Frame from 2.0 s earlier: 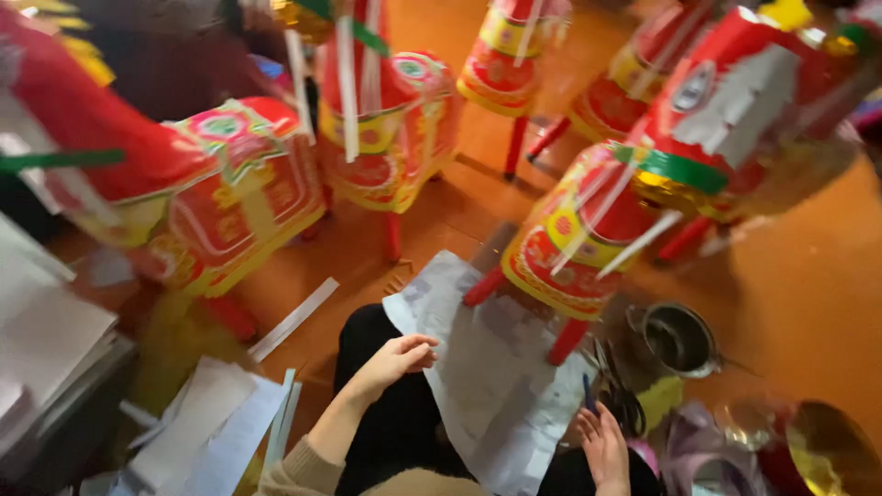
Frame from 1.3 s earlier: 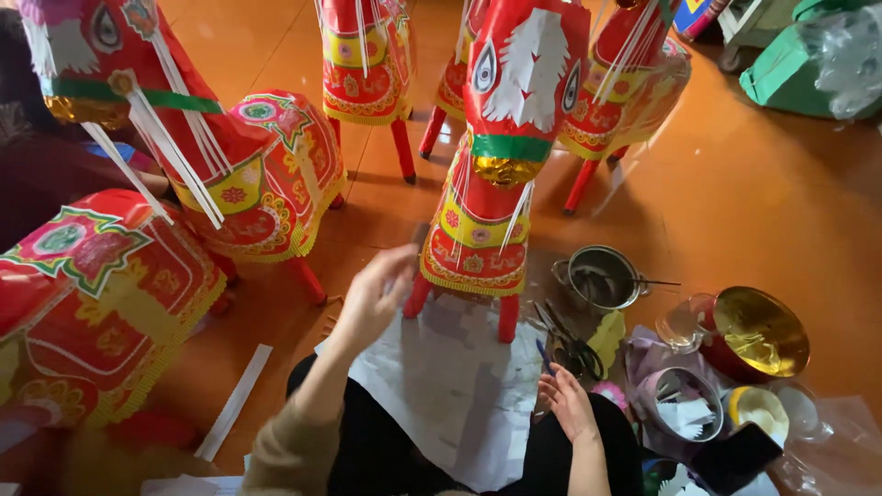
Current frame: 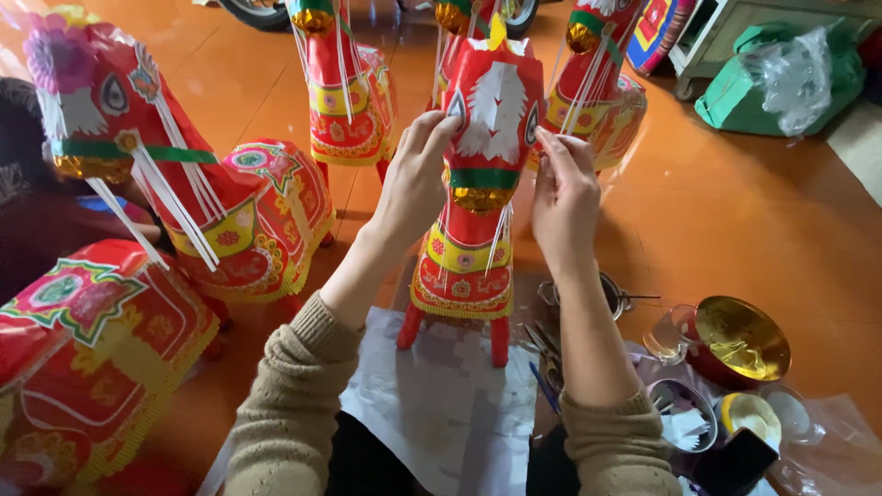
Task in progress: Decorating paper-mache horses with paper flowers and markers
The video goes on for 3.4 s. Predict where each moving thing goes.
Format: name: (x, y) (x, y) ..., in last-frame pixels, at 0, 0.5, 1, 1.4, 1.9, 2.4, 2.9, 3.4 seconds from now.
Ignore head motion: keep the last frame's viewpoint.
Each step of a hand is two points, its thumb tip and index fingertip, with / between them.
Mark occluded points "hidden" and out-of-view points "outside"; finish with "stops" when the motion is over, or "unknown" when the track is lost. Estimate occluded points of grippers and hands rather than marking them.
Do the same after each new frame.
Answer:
left hand: (428, 163)/(458, 119) (431, 167)/(459, 119) (435, 172)/(462, 116) (430, 182)/(457, 145) (388, 357)/(388, 344) (453, 258)/(462, 221) (443, 248)/(455, 205) (473, 227)/(468, 217)
right hand: (545, 160)/(539, 129) (537, 157)/(529, 125) (538, 162)/(528, 123) (553, 161)/(537, 144) (571, 362)/(573, 364) (612, 414)/(611, 405) (619, 413)/(615, 402) (620, 414)/(616, 403)

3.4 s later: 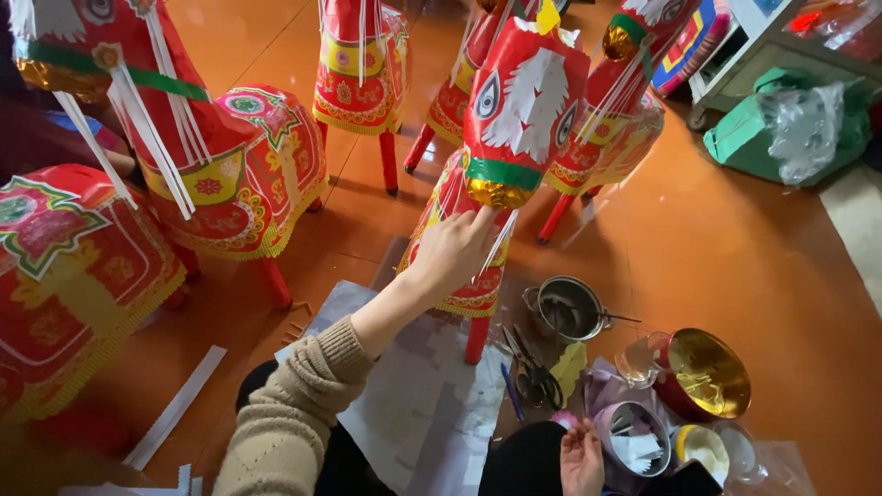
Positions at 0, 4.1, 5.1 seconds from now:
red paper horse with yellow crest: (489, 200) (463, 236) (463, 236)
left hand: (493, 228)/(489, 216) outside (418, 416)/(412, 417)
right hand: (590, 431)/(588, 419) (616, 451)/(617, 451) outside

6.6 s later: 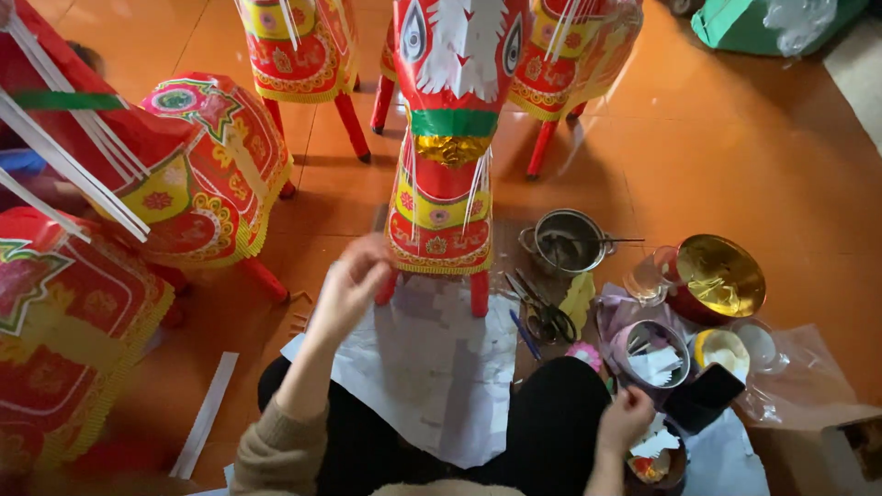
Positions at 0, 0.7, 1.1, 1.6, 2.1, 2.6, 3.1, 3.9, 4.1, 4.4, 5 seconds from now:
red paper horse with yellow crest: (446, 165) (448, 156) (448, 173) (450, 177) (448, 152) (440, 227) (441, 236) (434, 258) (436, 263) (433, 266) (431, 249)
blue pen: (525, 335) (525, 335) (525, 335) (515, 321) (535, 296) (725, 269) (678, 238) (354, 212) (308, 189) (303, 212) (371, 172)
left hand: (386, 267)/(387, 245) (444, 121)/(404, 82) (441, 118)/(420, 74) (437, 124)/(443, 89) (445, 180)/(419, 118) (429, 376)/(379, 249) (426, 400)/(386, 261) (432, 387)/(384, 260) (431, 387)/(381, 256) (431, 387)/(374, 258) (428, 365)/(377, 245)
right hand: (626, 392)/(631, 387) (550, 311)/(550, 304) (523, 345)/(519, 338) (528, 339)/(524, 338) (538, 312)/(545, 309) (793, 293)/(816, 272) (714, 224)/(729, 206) (297, 258)/(336, 228) (258, 238)/(296, 228) (252, 263)/(305, 242) (341, 189)/(357, 189)

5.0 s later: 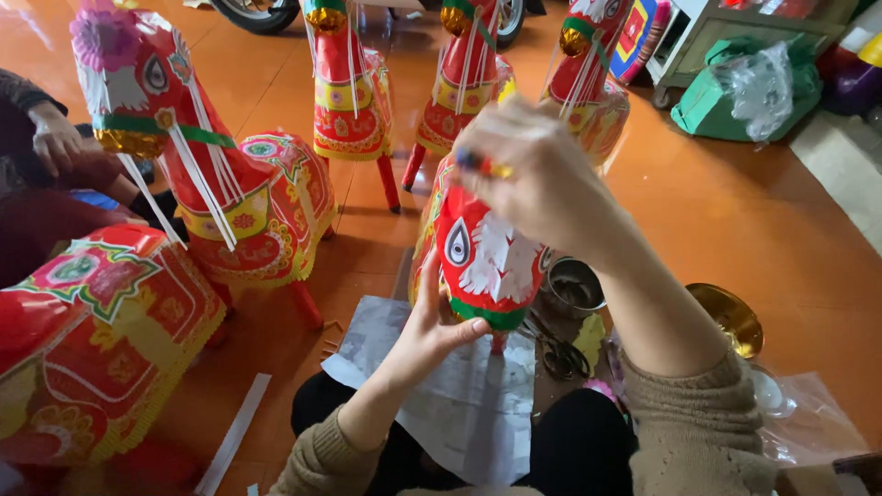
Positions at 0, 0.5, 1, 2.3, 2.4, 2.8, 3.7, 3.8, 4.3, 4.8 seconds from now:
red paper horse with yellow crest: (475, 255) (490, 204) (478, 201) (492, 217) (492, 218) (476, 224) (475, 240) stops
blue pen: (470, 161) hidden hidden hidden hidden hidden (525, 380) stops
white jagged paper cutout: (671, 477) (671, 477) (671, 477) (671, 477) (671, 477) (671, 477) (674, 470) (670, 475) (679, 481) outside
left hand: (483, 324)/(441, 240) (494, 238)/(446, 168) (480, 179)/(450, 135) (416, 337)/(411, 306) (412, 338)/(409, 309) (409, 334)/(401, 310) (442, 383)/(446, 366) (450, 382)/(450, 369) (457, 396)/(456, 380) (450, 400)/(448, 383)
right hand: (455, 167)/(467, 166) (575, 280)/(577, 279) (511, 389)/(516, 387) (482, 326)/(502, 303) (483, 325)/(502, 300) (484, 319)/(500, 301) (652, 472)/(655, 466) (664, 491)/(667, 483) (682, 491)/(679, 485) outside

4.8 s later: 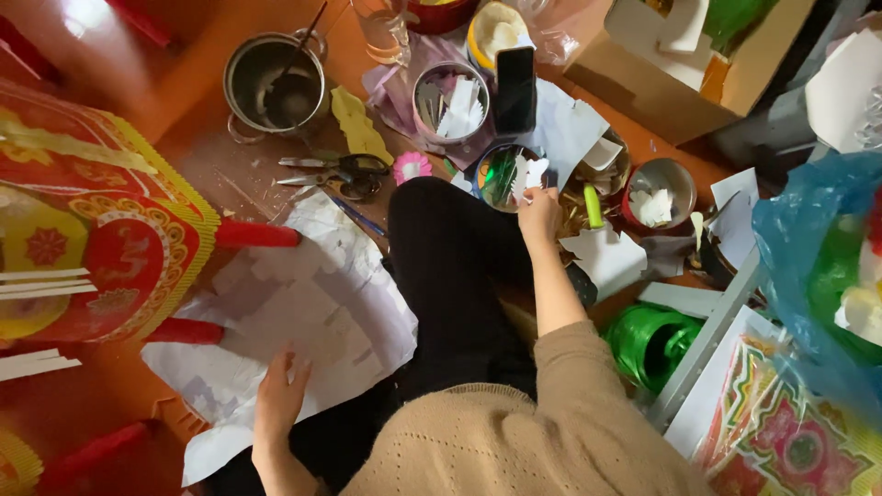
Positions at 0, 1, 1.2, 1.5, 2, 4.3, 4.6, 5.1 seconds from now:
pink paper flower: (412, 168) (412, 168) (412, 168) (412, 168) (397, 169) (363, 185) (298, 338) (262, 374)
left hand: (307, 363)/(292, 343) (306, 367)/(289, 350) (304, 362)/(286, 345) (308, 358)/(295, 340) (313, 353)/(298, 339) (333, 342)/(328, 340) (271, 341)/(290, 319) (261, 370)/(261, 361)
right hand: (525, 199)/(524, 196) (451, 124)/(452, 131) (447, 91)/(437, 85) (438, 81)/(438, 84) (411, 157)/(403, 155) (362, 195)/(359, 190) (310, 314)/(310, 315) (296, 325)/(296, 326)

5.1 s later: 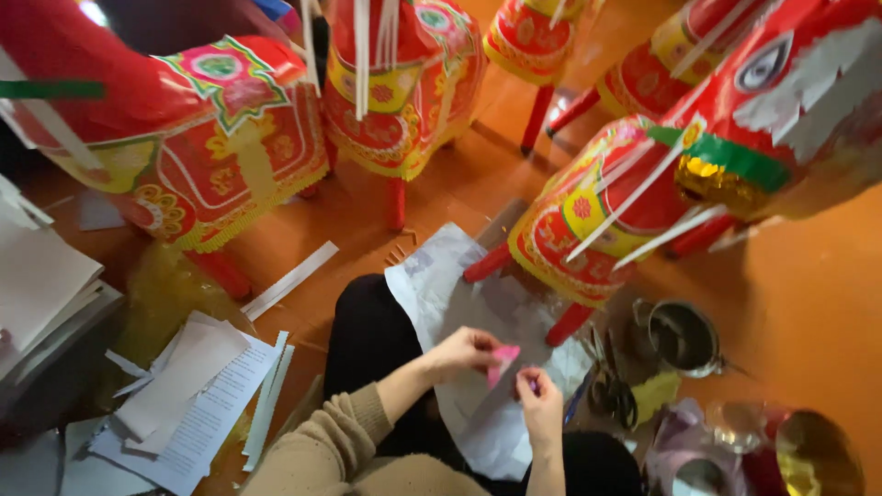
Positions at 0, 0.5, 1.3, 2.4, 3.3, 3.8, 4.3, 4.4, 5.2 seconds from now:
pink paper flower: (502, 361) (488, 338) (482, 341) (466, 331) (493, 303) (487, 300) stops
small purple paper flower: (529, 384) (526, 355) (512, 373) (538, 377) stops
left hand: (502, 359)/(505, 356) (499, 334)/(489, 328) (488, 331)/(484, 326) (470, 327)/(478, 321) (487, 300)/(493, 289) (477, 292)/(486, 286) stops
right hand: (519, 376)/(517, 375) (506, 364)/(519, 345) (529, 358)/(516, 366) (689, 382)/(681, 379) (548, 408)/(545, 392) (536, 396)/(535, 382) (541, 393)/(542, 376) (545, 392)/(547, 376) (535, 401)/(534, 385)

